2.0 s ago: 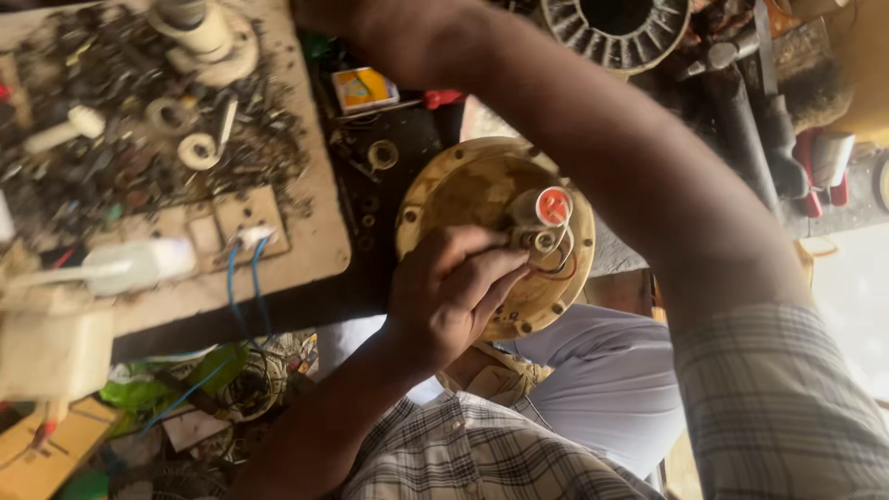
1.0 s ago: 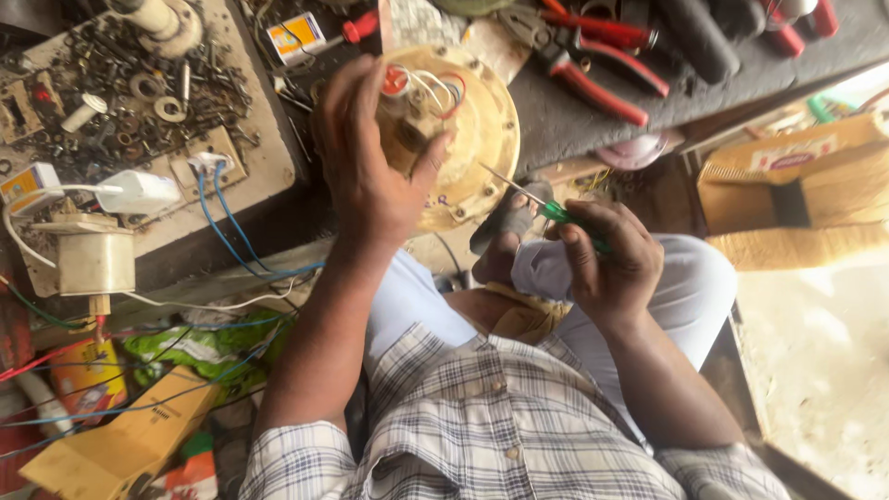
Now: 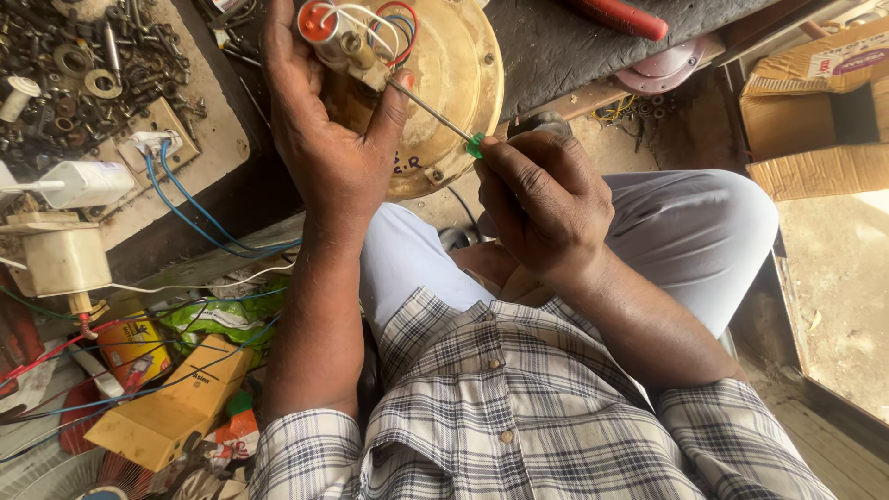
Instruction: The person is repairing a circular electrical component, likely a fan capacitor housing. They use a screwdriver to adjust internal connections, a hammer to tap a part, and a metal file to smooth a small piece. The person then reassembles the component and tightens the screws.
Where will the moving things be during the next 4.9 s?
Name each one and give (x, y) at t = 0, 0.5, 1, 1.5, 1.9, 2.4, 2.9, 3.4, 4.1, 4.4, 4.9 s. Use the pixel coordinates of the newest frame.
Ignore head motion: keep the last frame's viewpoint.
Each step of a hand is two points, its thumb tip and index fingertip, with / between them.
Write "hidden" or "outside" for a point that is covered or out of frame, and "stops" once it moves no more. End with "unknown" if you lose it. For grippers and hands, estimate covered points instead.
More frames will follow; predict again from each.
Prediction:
round cream fan motor housing with capacitor: (403, 90) (403, 98) (407, 94) (409, 99) (412, 110) (417, 110) (391, 88) (391, 80) (391, 79) (395, 81) (403, 76)
green-handled screwdriver: (475, 144) (478, 140) (495, 140) (486, 150) (483, 160) (487, 149) (460, 136) (502, 126) (502, 128) (501, 136) (508, 135)
left hand: (410, 77)/(282, 12) (408, 78)/(289, 20) (419, 82)/(306, 11) (420, 83)/(322, 11) (412, 89)/(328, 41) (414, 89)/(336, 52) (411, 87)/outside (424, 66)/outside (422, 69)/outside (425, 69)/outside (428, 69)/outside
right hand: (482, 162)/(488, 143) (482, 157)/(490, 135) (491, 143)/(504, 141) (481, 154)/(491, 143) (479, 164)/(494, 148) (477, 153)/(499, 155) (462, 168)/(475, 140) (508, 141)/(546, 108) (525, 140)/(538, 96) (502, 149)/(540, 93) (508, 158)/(510, 104)

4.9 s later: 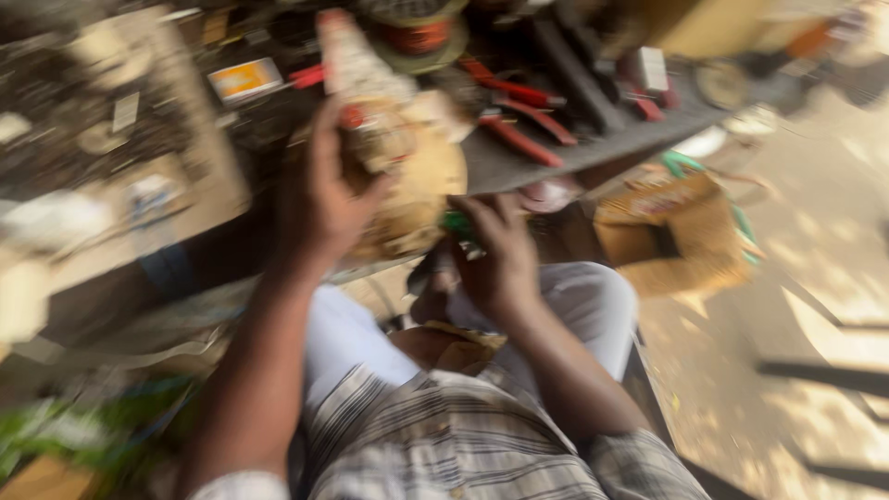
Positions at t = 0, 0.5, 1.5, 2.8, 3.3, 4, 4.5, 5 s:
round cream fan motor housing with capacitor: (382, 178) (371, 177) (377, 179) (365, 159) (359, 154) (370, 164) (363, 157) (377, 163)
green-handled screwdriver: (453, 221) (426, 180) (435, 193) hidden hidden (530, 52) stops
spool of copper wire: (414, 31) (414, 31) (414, 31) (414, 31) outside outside outside outside
black-handled hammer: (581, 76) (581, 76) (581, 76) (581, 76) (581, 76) (581, 76) (554, 43) (577, 65)
red-handled pliers: (517, 125) (517, 125) (517, 125) (517, 125) (517, 125) (517, 125) (517, 125) (489, 99)
slim red-handled tool: (521, 92) (521, 92) (521, 92) (521, 92) (521, 92) (521, 92) (521, 92) (480, 77)
left hand: (397, 176)/(338, 96) (394, 180)/(350, 86) (405, 195)/(400, 171) (397, 188)/(390, 177) (401, 191)/(393, 173) (389, 205)/(390, 186) (388, 196)/(387, 179) (385, 203)/(386, 187)
right hand: (451, 237)/(455, 200) (422, 189)/(416, 165) (416, 195)/(419, 182) (504, 70)/(503, 45) outside outside (561, 73)/(572, 54) (494, 133)/(528, 77)

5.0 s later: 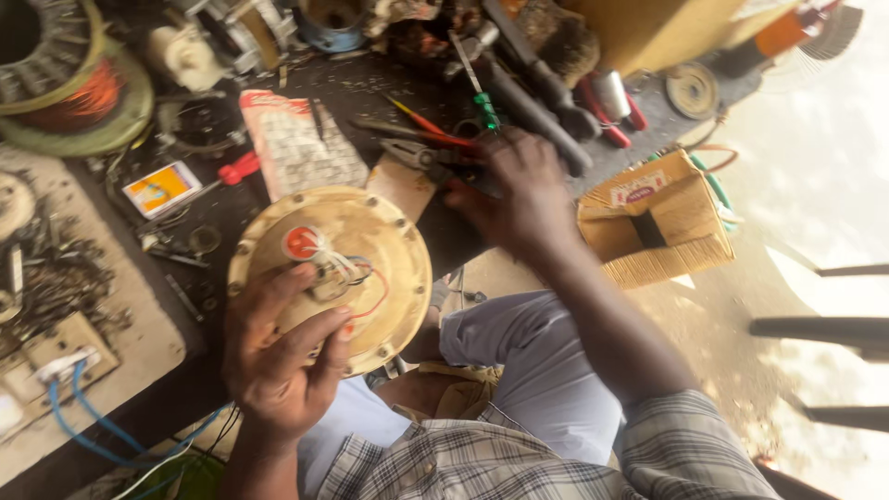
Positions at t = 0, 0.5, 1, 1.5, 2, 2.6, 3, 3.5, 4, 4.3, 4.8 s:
green-handled screwdriver: (482, 101) (465, 69) (426, 106) (379, 149) stops
black-handled hammer: (535, 114) (540, 118) (393, 146) (353, 148) stops
red-handled pliers: (444, 164) (422, 199) stops
slim red-handled tool: (431, 137) (365, 125) stops
metal scissors: hidden (512, 114) (512, 114) (486, 72) (493, 77) (438, 100) stops
flat metal file blade: hidden hidden hidden hidden hidden hidden hidden (490, 72) (508, 143) (494, 156) (512, 193)
left hand: (347, 324)/(344, 310) (346, 325)/(340, 310) (343, 327)/(337, 312) (346, 325)/(342, 310) (349, 322)/(344, 310) (350, 321)/(345, 308) (349, 314)/(342, 302) (355, 311)/(340, 303) (362, 314)/(348, 306) (377, 323)/(368, 309) (383, 310)/(378, 297)
right hand: (457, 196)/(483, 133) (456, 157)/(469, 109) (416, 195)/(423, 137) (483, 105)/(495, 68) (489, 113)/(517, 68) (484, 119)/(477, 94) (489, 79)/(495, 69) (512, 103)/(526, 110) (544, 134)/(544, 124) (461, 138)/(466, 128) (510, 204)/(496, 188)

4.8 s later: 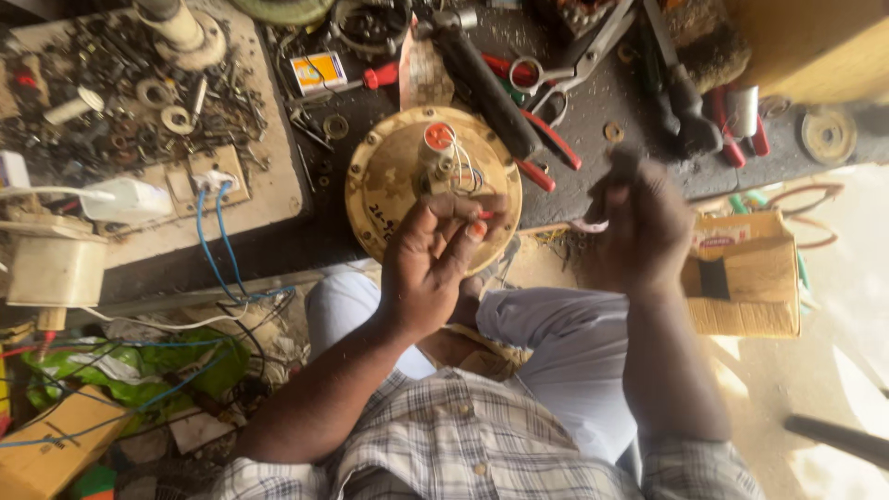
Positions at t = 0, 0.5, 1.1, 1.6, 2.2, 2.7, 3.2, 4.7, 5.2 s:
flat metal file blade: (621, 167) (519, 235) (490, 188) (470, 215) (537, 203) (524, 216) (516, 210) (519, 176) (511, 183)
left hand: (477, 230)/(476, 217) (461, 225)/(469, 211) (463, 220)/(468, 204) (471, 223)/(477, 207) (480, 226)/(476, 209) (489, 232)/(484, 217) (477, 226)/(485, 209) (505, 199)/(512, 181) (502, 203)/(510, 181)
right hand: (615, 177)/(607, 157) (529, 248)/(520, 235) (482, 192)/(471, 179) (504, 202)/(491, 194) (486, 224)/(509, 193) (496, 224)/(503, 220) (526, 217)/(529, 201) (541, 181)/(532, 172) (524, 181)/(525, 175)

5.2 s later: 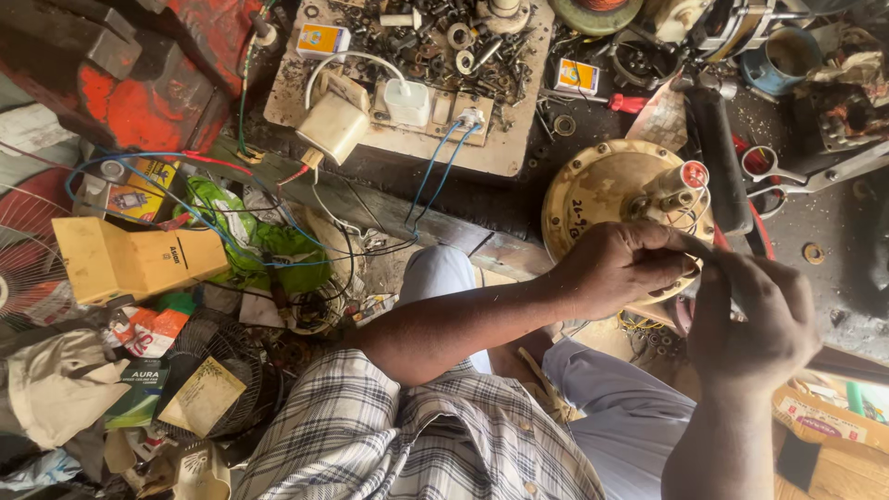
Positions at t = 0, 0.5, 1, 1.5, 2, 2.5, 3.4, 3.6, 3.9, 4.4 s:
flat metal file blade: (711, 256) (710, 257) (694, 285) (712, 241) (732, 288) (688, 328) (672, 279) (686, 284) (706, 290) (694, 309)
left hand: (685, 269)/(702, 254) (680, 273)/(699, 261) (669, 259)/(686, 247) (675, 256)/(696, 241) (673, 257)/(694, 240) (639, 267)/(661, 253) (631, 277)/(649, 265) (636, 277)/(653, 263) (637, 283)/(645, 272) (657, 299)/(669, 297)
right hand: (726, 260)/(732, 255) (728, 266)/(738, 260) (672, 250)/(674, 237) (722, 259)/(718, 247) (728, 259)/(729, 249) (683, 340)/(698, 318) (680, 290)/(697, 269) (692, 289)/(711, 270) (707, 297)/(717, 283) (651, 319)/(702, 306)

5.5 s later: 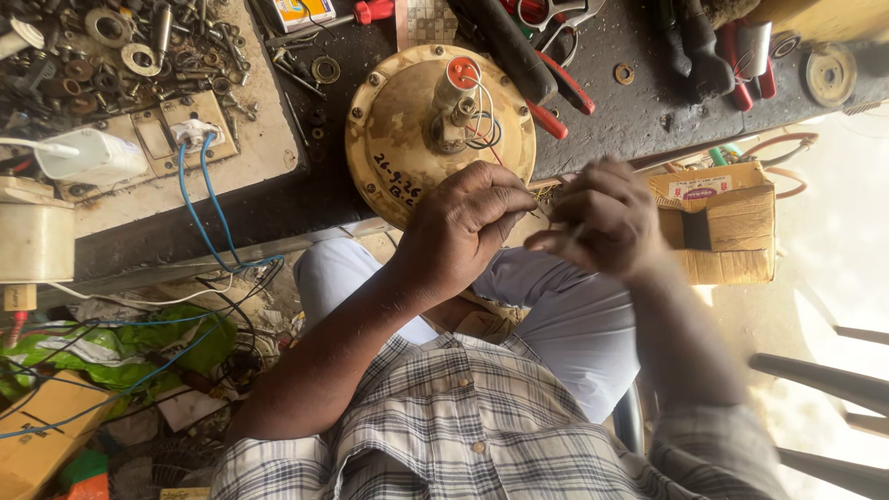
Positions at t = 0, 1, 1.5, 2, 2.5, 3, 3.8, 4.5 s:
flat metal file blade: (572, 229) (558, 223) (576, 210) (582, 216) (563, 218) (564, 248) (633, 161) (638, 49)
left hand: (520, 216)/(530, 202) (527, 212)/(530, 198) (525, 211)/(530, 199) (528, 213)/(531, 200) (528, 208)/(523, 193) (529, 212)/(529, 189) (523, 197)/(523, 184) (496, 186)/(496, 175)
right hand: (524, 241)/(555, 215) (543, 218)/(551, 212) (551, 205)/(540, 219) (543, 218)/(546, 215) (555, 221)/(566, 196) (543, 210)/(550, 203) (647, 153)/(639, 145) (628, 74)/(662, 20)

